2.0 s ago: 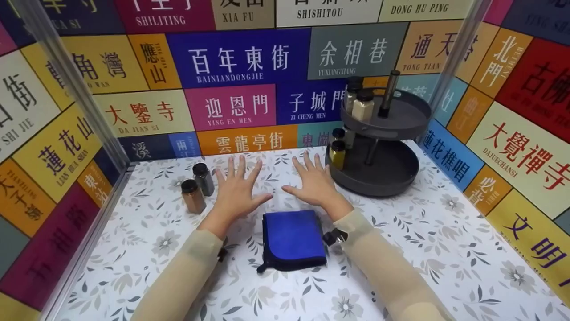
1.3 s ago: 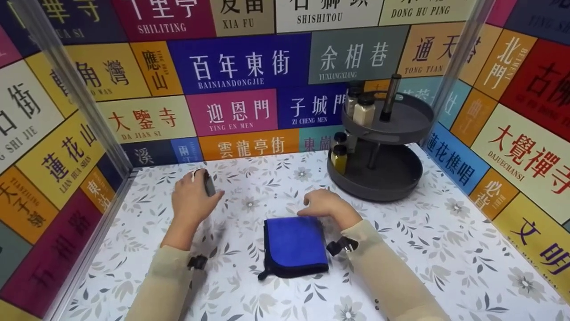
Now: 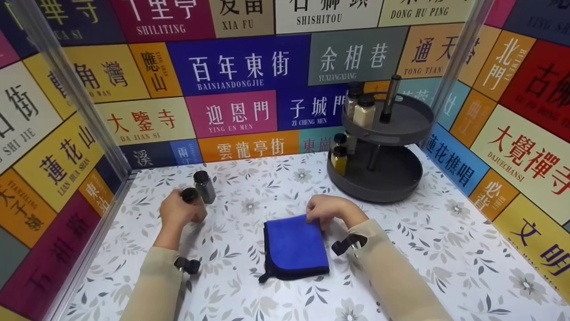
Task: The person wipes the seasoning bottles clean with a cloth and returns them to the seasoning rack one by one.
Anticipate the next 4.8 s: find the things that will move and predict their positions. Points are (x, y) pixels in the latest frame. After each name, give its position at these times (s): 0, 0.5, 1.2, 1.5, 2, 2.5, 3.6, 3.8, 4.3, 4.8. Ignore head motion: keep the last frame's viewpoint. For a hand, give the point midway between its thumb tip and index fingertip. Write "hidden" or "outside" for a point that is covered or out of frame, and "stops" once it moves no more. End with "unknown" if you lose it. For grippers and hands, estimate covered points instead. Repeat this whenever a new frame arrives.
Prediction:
brown spice bottle with black cap: (192, 201) (198, 201) (262, 180) (270, 182) (278, 186) (281, 190) (276, 193) stops
blue cloth with black trim: (295, 245) (290, 229) (293, 188) (295, 186) (306, 169) (308, 167) (295, 174) stops
left hand: (199, 198) (204, 198) (265, 177) (275, 178) (285, 183) (290, 188) (283, 195) stops
right hand: (315, 218) (308, 201) (312, 172) (310, 173) (305, 174) (302, 174) (296, 180) stops

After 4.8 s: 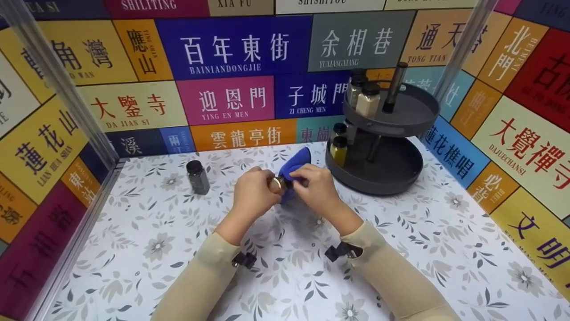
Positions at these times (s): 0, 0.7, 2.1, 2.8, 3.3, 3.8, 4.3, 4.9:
blue cloth with black trim: (295, 168) (293, 175) (288, 183) (293, 188) (288, 192) (290, 192) (298, 184) (298, 181)

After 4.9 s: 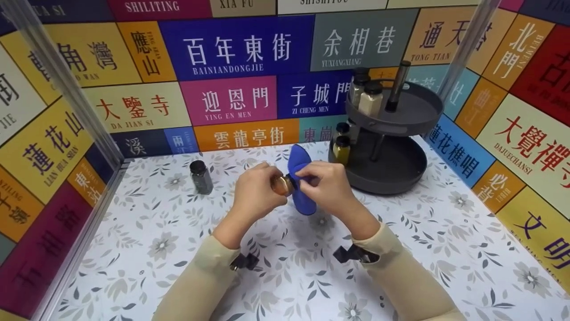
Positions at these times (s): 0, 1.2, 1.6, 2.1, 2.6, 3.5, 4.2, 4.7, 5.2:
brown spice bottle with black cap: (281, 185) (277, 183) (281, 186) (282, 190) (277, 182) (275, 178) (283, 183) (286, 179) (283, 171)
blue cloth with black trim: (300, 181) (295, 195) (295, 198) (304, 199) (290, 196) (292, 196) (296, 200) (302, 187) (287, 202)
left hand: (288, 185) (284, 183) (287, 185) (289, 192) (285, 178) (286, 173) (292, 179) (295, 168) (291, 160)
right hand: (305, 173) (304, 176) (307, 173) (305, 175) (305, 177) (306, 174) (310, 167) (312, 159) (304, 170)

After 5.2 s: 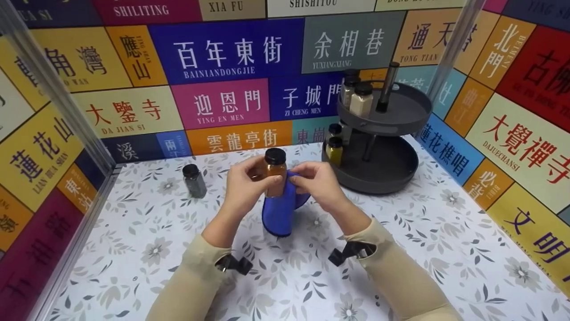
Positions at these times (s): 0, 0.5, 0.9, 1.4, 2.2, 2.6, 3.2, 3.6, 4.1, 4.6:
brown spice bottle with black cap: (275, 173) (276, 174) (277, 174) (276, 175) (278, 177) (280, 181) (278, 178) (278, 180) (287, 183) (273, 173)
blue cloth with black trim: (281, 204) (287, 184) (284, 200) (291, 164) (294, 161) (292, 169) (292, 182) (292, 179) (289, 196) (287, 182)
left hand: (283, 162) (283, 163) (283, 162) (281, 166) (286, 171) (289, 173) (287, 169) (289, 172) (295, 173) (281, 162)

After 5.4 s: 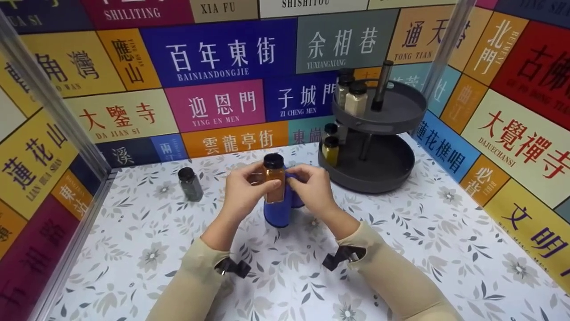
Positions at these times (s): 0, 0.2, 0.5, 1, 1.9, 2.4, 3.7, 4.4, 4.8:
brown spice bottle with black cap: (274, 178) (278, 182) (274, 180) (260, 169) (277, 182) (261, 169) (273, 178) (275, 183) (279, 185)
blue cloth with black trim: (281, 205) (283, 205) (288, 175) (275, 196) (289, 178) (279, 184) (291, 176) (292, 178) (291, 186)
left hand: (281, 166) (285, 170) (281, 167) (266, 158) (285, 170) (267, 157) (280, 166) (283, 172) (287, 176)

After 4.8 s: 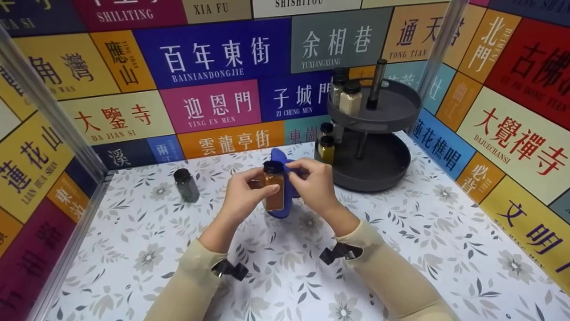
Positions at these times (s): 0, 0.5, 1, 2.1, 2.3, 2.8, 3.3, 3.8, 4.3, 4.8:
brown spice bottle with black cap: (274, 185) (272, 183) (274, 185) (272, 183) (273, 182) (257, 174) (265, 178) (273, 183) (264, 174) (268, 177)
blue cloth with black trim: (286, 186) (284, 191) (286, 195) (279, 212) (285, 194) (274, 186) (281, 187) (281, 209) (273, 207) (283, 193)
left hand: (282, 176) (279, 172) (283, 174) (280, 169) (280, 170) (263, 160) (272, 166) (281, 172) (270, 161) (276, 168)
right hand: (293, 165) (289, 169) (293, 168) (290, 168) (291, 164) (281, 181) (287, 173) (290, 166) (283, 177) (290, 166)

